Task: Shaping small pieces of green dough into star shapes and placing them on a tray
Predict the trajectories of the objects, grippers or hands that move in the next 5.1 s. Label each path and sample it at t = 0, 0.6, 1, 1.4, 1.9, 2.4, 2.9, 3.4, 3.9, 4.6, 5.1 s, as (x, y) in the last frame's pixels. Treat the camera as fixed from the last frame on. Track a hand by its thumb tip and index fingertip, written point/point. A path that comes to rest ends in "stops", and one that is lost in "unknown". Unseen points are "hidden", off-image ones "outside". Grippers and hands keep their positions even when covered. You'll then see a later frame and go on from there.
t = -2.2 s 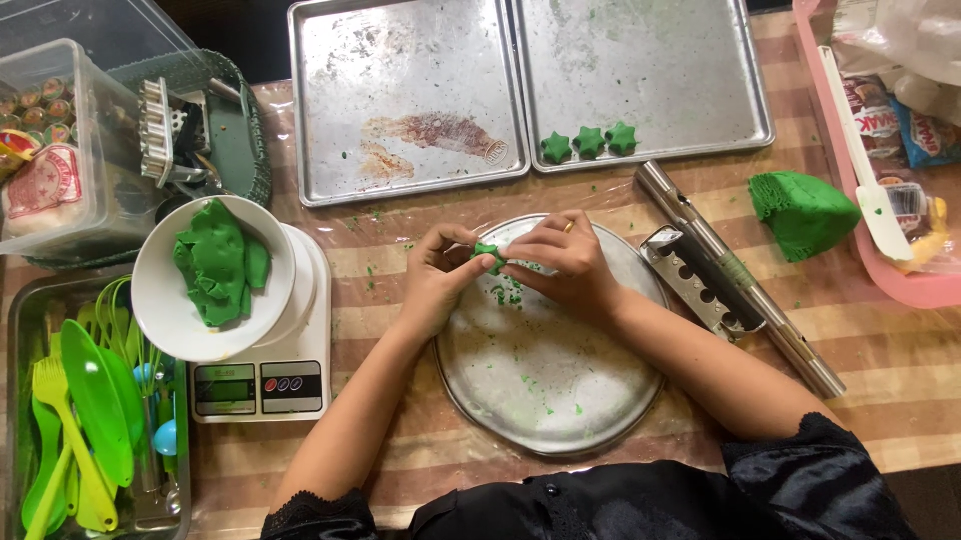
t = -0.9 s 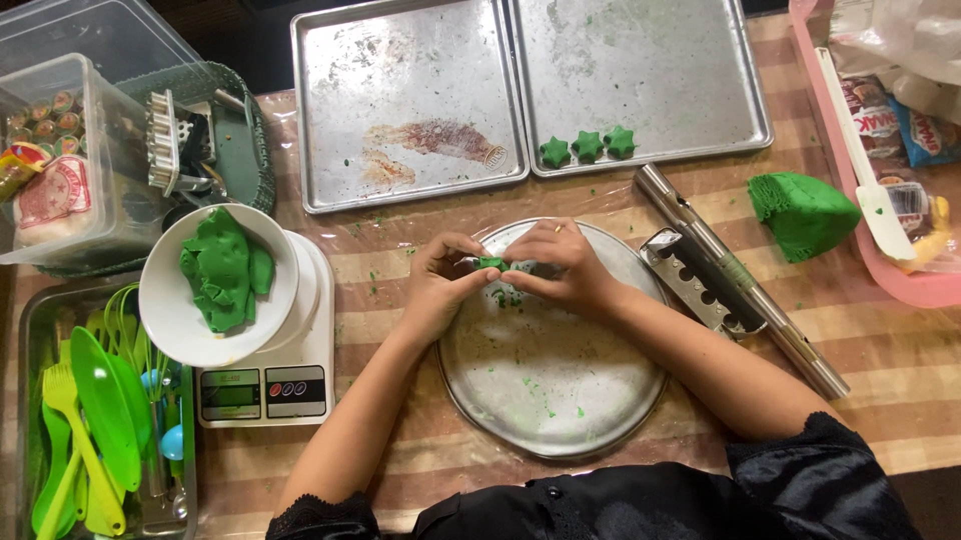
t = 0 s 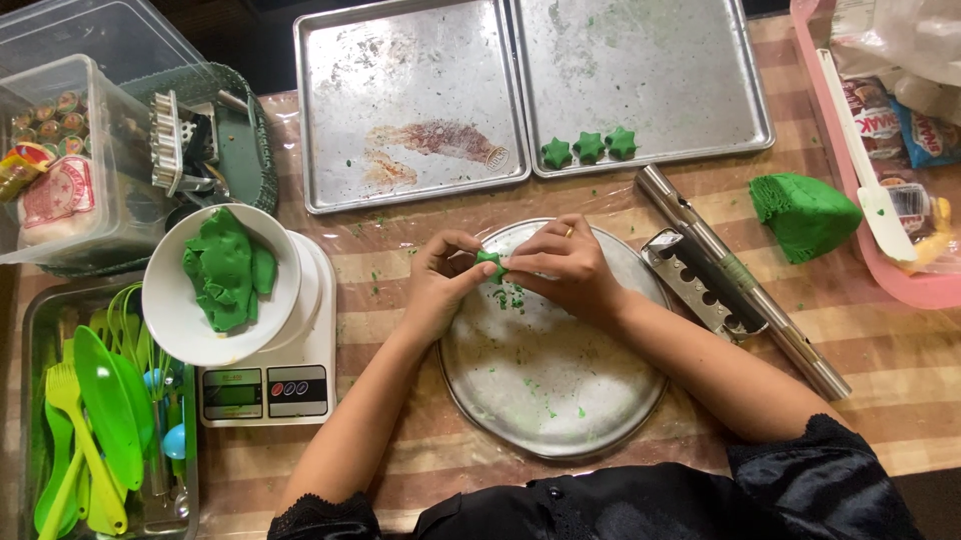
left hand: (495, 265)/(475, 242) (492, 265)/(472, 240) (493, 266)/(473, 242) (493, 264)/(473, 241) (491, 265)/(472, 241) (494, 266)/(474, 242) (493, 265)/(473, 242) (497, 268)/(477, 243) (495, 267)/(476, 243) (496, 269)/(478, 245) (507, 282)/(491, 251)

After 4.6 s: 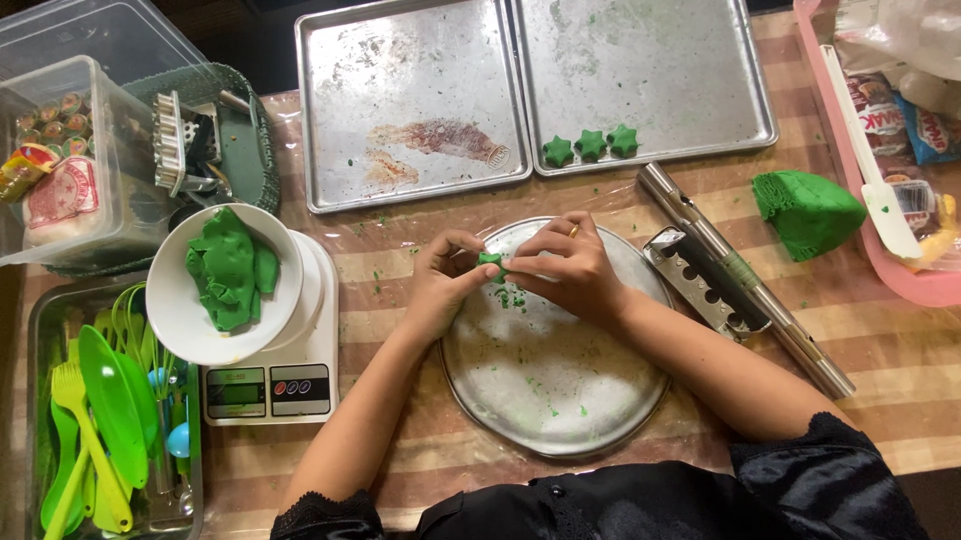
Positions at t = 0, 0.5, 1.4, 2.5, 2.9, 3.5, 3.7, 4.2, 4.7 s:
right hand: (508, 263)/(511, 270) (503, 284)/(508, 271) (512, 260)/(510, 255) (510, 265)/(508, 254) (515, 256)/(511, 257) (515, 254)/(515, 255) (520, 255)/(518, 248) (511, 265)/(511, 259) (513, 259)/(515, 256)

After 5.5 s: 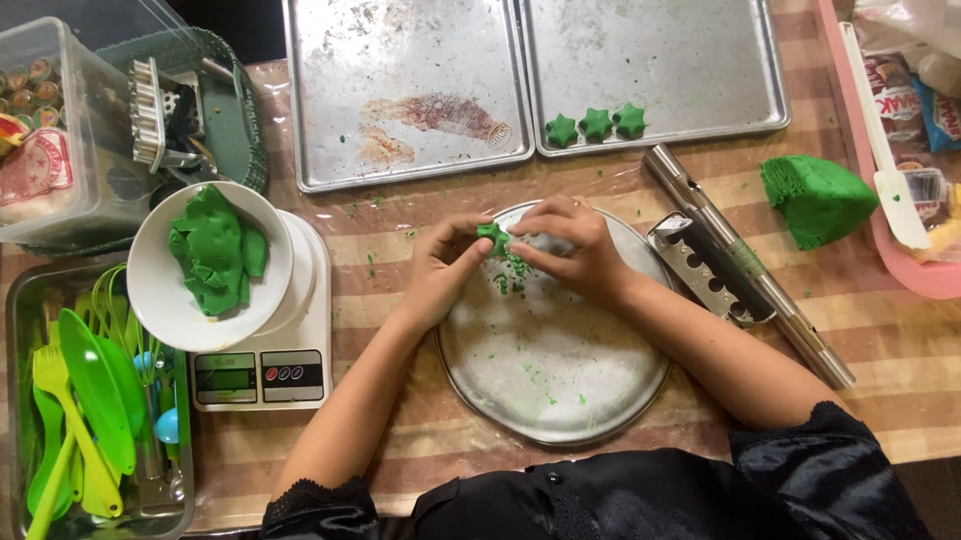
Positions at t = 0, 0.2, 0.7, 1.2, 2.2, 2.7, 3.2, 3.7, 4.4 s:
left hand: (489, 237)/(489, 211) (493, 246)/(491, 220) (503, 262)/(495, 240) (500, 253)/(494, 233) (500, 252)/(493, 234) (493, 247)/(488, 229) (491, 245)/(484, 231) (493, 249)/(487, 233) (502, 255)/(498, 235)

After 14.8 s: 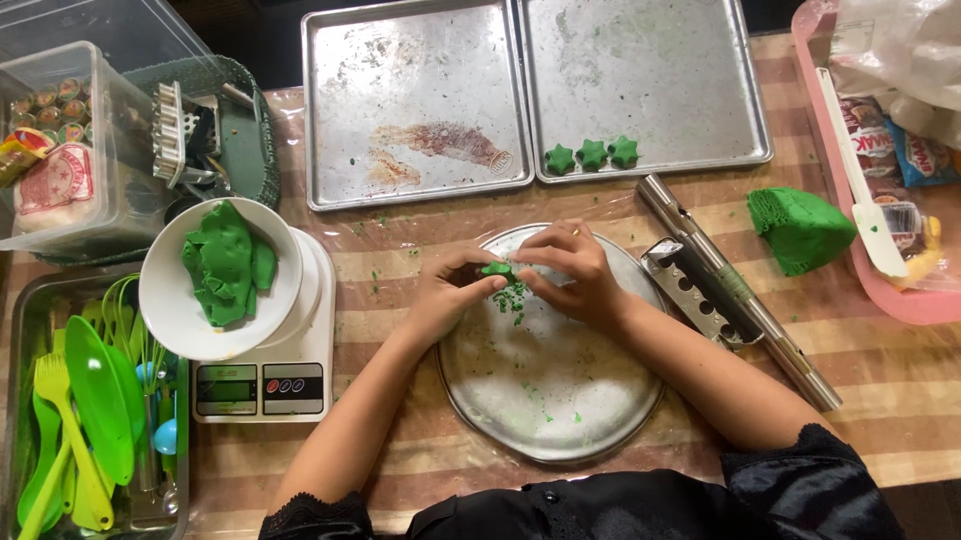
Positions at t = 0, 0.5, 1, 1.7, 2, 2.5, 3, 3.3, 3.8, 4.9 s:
right hand: (519, 269)/(515, 261) (511, 273)/(511, 272) (518, 267)/(517, 267) (513, 271)/(515, 278) (512, 274)/(516, 281) (510, 274)/(512, 281) (511, 276)/(517, 276) (510, 273)/(512, 275) (506, 287)/(506, 272) (511, 277)/(518, 265)

